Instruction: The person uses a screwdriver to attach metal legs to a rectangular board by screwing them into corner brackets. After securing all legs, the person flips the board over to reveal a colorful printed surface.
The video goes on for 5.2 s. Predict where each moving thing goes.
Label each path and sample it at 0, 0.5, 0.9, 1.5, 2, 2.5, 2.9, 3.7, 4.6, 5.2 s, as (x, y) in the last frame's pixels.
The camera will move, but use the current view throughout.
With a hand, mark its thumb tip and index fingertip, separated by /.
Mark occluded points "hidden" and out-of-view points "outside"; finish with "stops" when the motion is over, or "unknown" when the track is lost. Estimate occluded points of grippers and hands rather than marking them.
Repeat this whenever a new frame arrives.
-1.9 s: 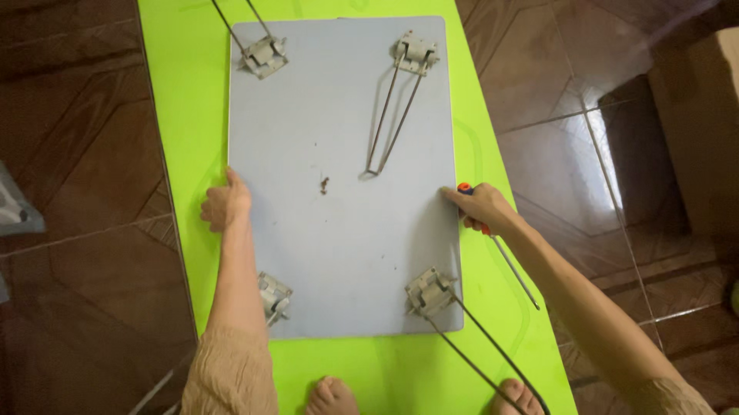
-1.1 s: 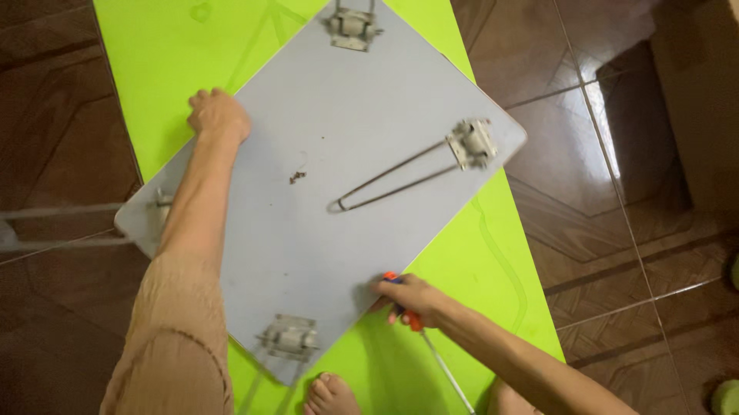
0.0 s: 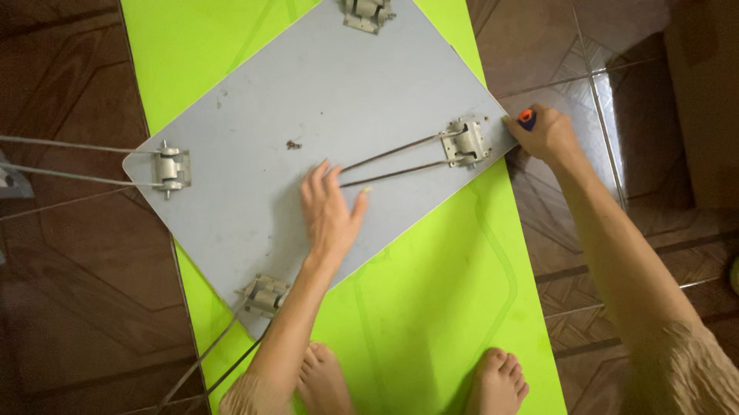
gray rectangular table board: (323, 156) (325, 174) (339, 203) stops
orange and blue screwdriver: (531, 122) (557, 213) (557, 247) (561, 208) (536, 185) (536, 183) (535, 212) stops
metal hairpin leg with bracket: (421, 156) (429, 199) (446, 235) (442, 237) (438, 241) (426, 217) (437, 232) (440, 230) stops
left hand: (364, 194)/(335, 168) (397, 220)/(364, 176) (399, 245)/(380, 208) (465, 265)/(468, 224) (448, 262)/(450, 229) (433, 234)/(426, 207) (449, 253)/(452, 216) (464, 261)/(480, 218) (463, 257)/(477, 213) (448, 251)/(450, 217)
right hand: (505, 124)/(524, 127) (514, 199)/(534, 208) (523, 250)/(544, 261) (539, 218)/(551, 203) (520, 170)/(539, 155) (520, 170)/(540, 157) (550, 177)/(554, 172) (506, 268)/(514, 228) stops

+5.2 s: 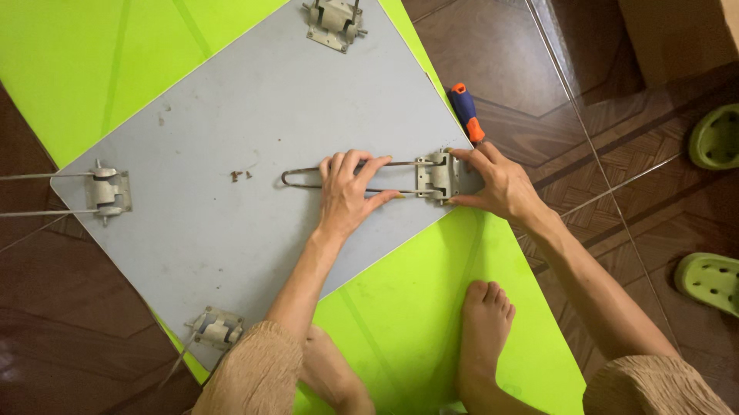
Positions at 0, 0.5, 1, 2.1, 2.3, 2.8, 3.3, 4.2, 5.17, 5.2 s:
orange and blue screwdriver: (476, 136) (476, 136) (476, 136) (476, 136) (476, 136) (476, 136) (474, 131) (498, 127) (440, 168) (444, 171)
metal hairpin leg with bracket: (393, 179) (394, 179) (392, 178) (394, 177) (394, 178) (395, 179) (392, 179) (383, 191) stops
small metal screw: hidden hidden hidden hidden hidden hidden hidden (235, 182) (267, 165) (268, 161)
left hand: (395, 196)/(387, 160) (397, 197)/(387, 162) (395, 198)/(385, 163) (396, 196)/(385, 160) (396, 196)/(386, 160) (395, 197)/(387, 159) (398, 197)/(385, 161) (242, 192)/(226, 190) (260, 181)/(266, 170) (264, 181)/(272, 169)
right hand: (455, 203)/(454, 152) (456, 202)/(454, 153) (455, 202)/(453, 151) (465, 190)/(483, 164) (465, 192)/(483, 165) (479, 175)/(484, 162) (468, 155)/(473, 146) (489, 122)/(500, 100) (456, 175)/(475, 159) (461, 178)/(482, 162)

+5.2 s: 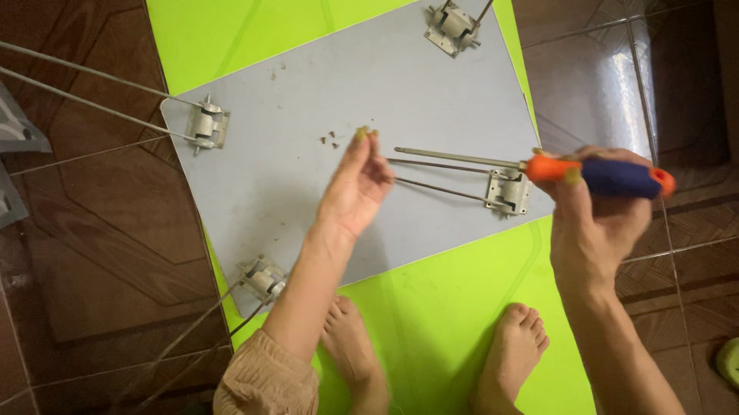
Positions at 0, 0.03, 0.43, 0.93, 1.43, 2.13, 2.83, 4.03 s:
orange and blue screwdriver: (543, 168) (548, 172) (552, 196) (541, 201) (661, 190) (626, 171) (623, 158) (626, 170)
metal hairpin leg with bracket: (464, 183) (464, 183) (464, 183) (464, 183) (464, 183) (480, 184) (481, 181) (496, 184)
small metal screw: (368, 130) (372, 127) (400, 143) (402, 140) (536, 198) (554, 177) (565, 172) hidden
left hand: (359, 143)/(364, 135) (364, 144)/(371, 135) (390, 147)/(402, 142) (394, 138)/(409, 133) (483, 210)/(476, 187) (476, 203)/(487, 171) (474, 199)/(485, 169) (628, 188)/(621, 159)
right hand: (569, 175)/(593, 164) (575, 179)/(601, 167) (575, 201)/(627, 203) (557, 215)/(614, 209) (696, 173)/(738, 163) (637, 156)/(681, 152) (653, 153)/(687, 114) (630, 159)/(676, 159)

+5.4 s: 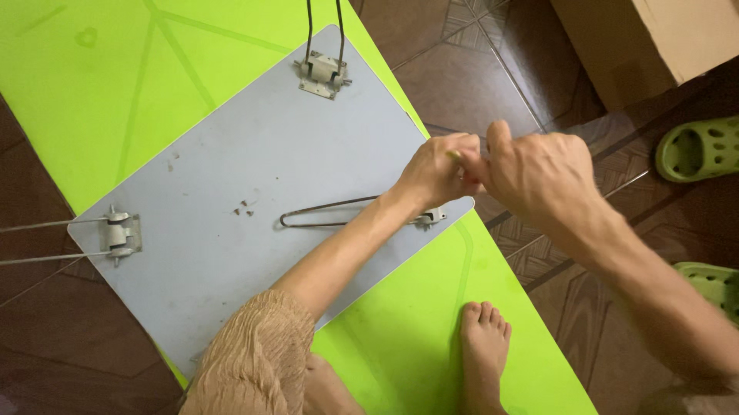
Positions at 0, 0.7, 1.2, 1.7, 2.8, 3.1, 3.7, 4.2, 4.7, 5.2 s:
orange and blue screwdriver: (471, 173) (473, 171) (460, 172) (467, 165) (482, 150) (455, 161) (442, 185) (463, 194) (469, 195) (474, 193)
small metal screw: hidden hidden hidden hidden (233, 222) (239, 216) (261, 207) (300, 242) (304, 239) (302, 227)
left hand: (489, 183)/(470, 165) (486, 180)/(475, 166) (462, 188)/(454, 157) (390, 224)/(390, 191) (345, 201)/(330, 188) (243, 218)/(228, 217) (265, 216)/(262, 206) (306, 244)/(298, 234) (316, 244)/(303, 234) (335, 236)/(323, 200)
right hand: (468, 156)/(505, 157) (491, 168)/(512, 146) (468, 163)/(486, 146) (478, 161)/(479, 138) (509, 150)/(512, 132) (515, 162)/(530, 135) (514, 177)/(523, 166) (553, 184)/(546, 174) (559, 184)/(553, 175) (569, 187)/(559, 178)

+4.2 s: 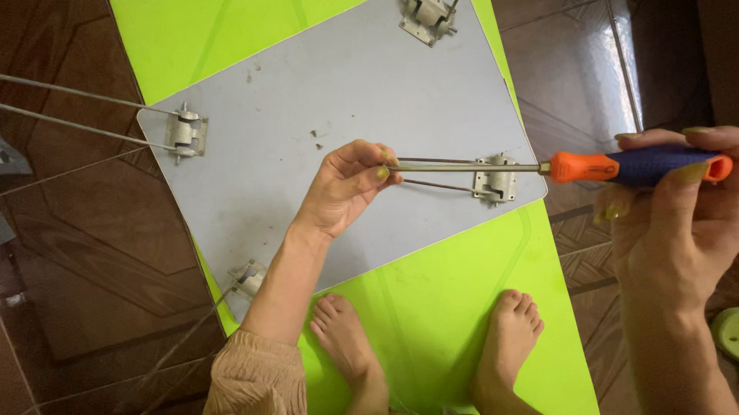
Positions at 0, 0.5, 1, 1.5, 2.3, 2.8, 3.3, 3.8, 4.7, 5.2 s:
orange and blue screwdriver: (566, 168) (572, 172) (585, 169) (608, 185) (602, 185) (602, 183) (595, 183) (594, 173) (581, 181) (583, 185)
metal hairpin leg with bracket: (450, 176) (450, 176) (450, 176) (459, 168) (461, 170) (461, 169) (460, 169) (459, 167) (471, 165) (471, 165)
small metal screw: (387, 168) (390, 167) (391, 155) (532, 189) (536, 190) (538, 189) (536, 189) (545, 186) hidden hidden
left hand: (382, 175)/(377, 163) (390, 179)/(382, 165) (413, 176)/(410, 136) (468, 196)/(476, 155) (462, 188)/(481, 154) (463, 190)/(480, 155) (463, 189)/(480, 155) (462, 188)/(478, 152) (591, 199)/(590, 166) (596, 213)/(595, 175)
right hand: (689, 181)/(680, 168) (697, 183)/(688, 172) (719, 187)/(703, 175) (655, 171)/(685, 160) (633, 170)/(670, 159) (632, 167)/(669, 157) (621, 169)/(658, 153) (613, 168)/(634, 138) (587, 162)/(631, 213) (607, 181)/(650, 194)

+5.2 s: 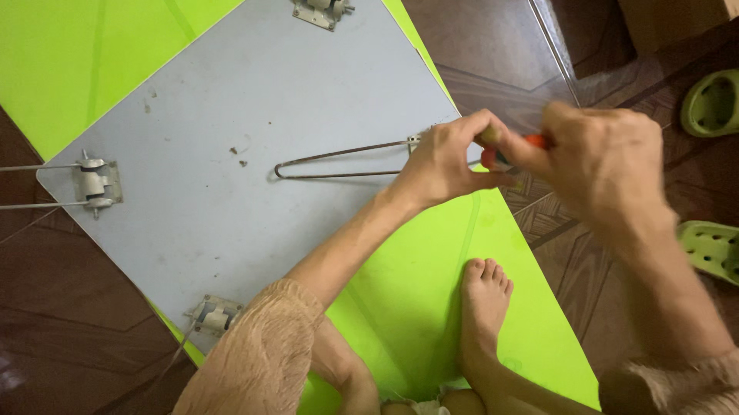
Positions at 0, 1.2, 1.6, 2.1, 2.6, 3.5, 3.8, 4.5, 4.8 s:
orange and blue screwdriver: (494, 157) (498, 162) (505, 160) (499, 163) (507, 151) (497, 162) (503, 159) (517, 166) (485, 150)
left hand: (512, 182)/(503, 145) (504, 179)/(507, 153) (436, 173)/(439, 131) (409, 175)/(404, 146) (409, 172)/(405, 144) (411, 175)/(408, 143) (404, 180)/(408, 144) (364, 185)/(357, 151) (361, 180)/(354, 153)
right hand: (513, 149)/(556, 153) (525, 170)/(510, 127) (528, 148)/(576, 145) (548, 175)/(513, 151) (521, 163)/(531, 118) (524, 176)/(501, 154) (524, 172)/(542, 145) (519, 143)/(559, 140) (496, 131)/(524, 133)

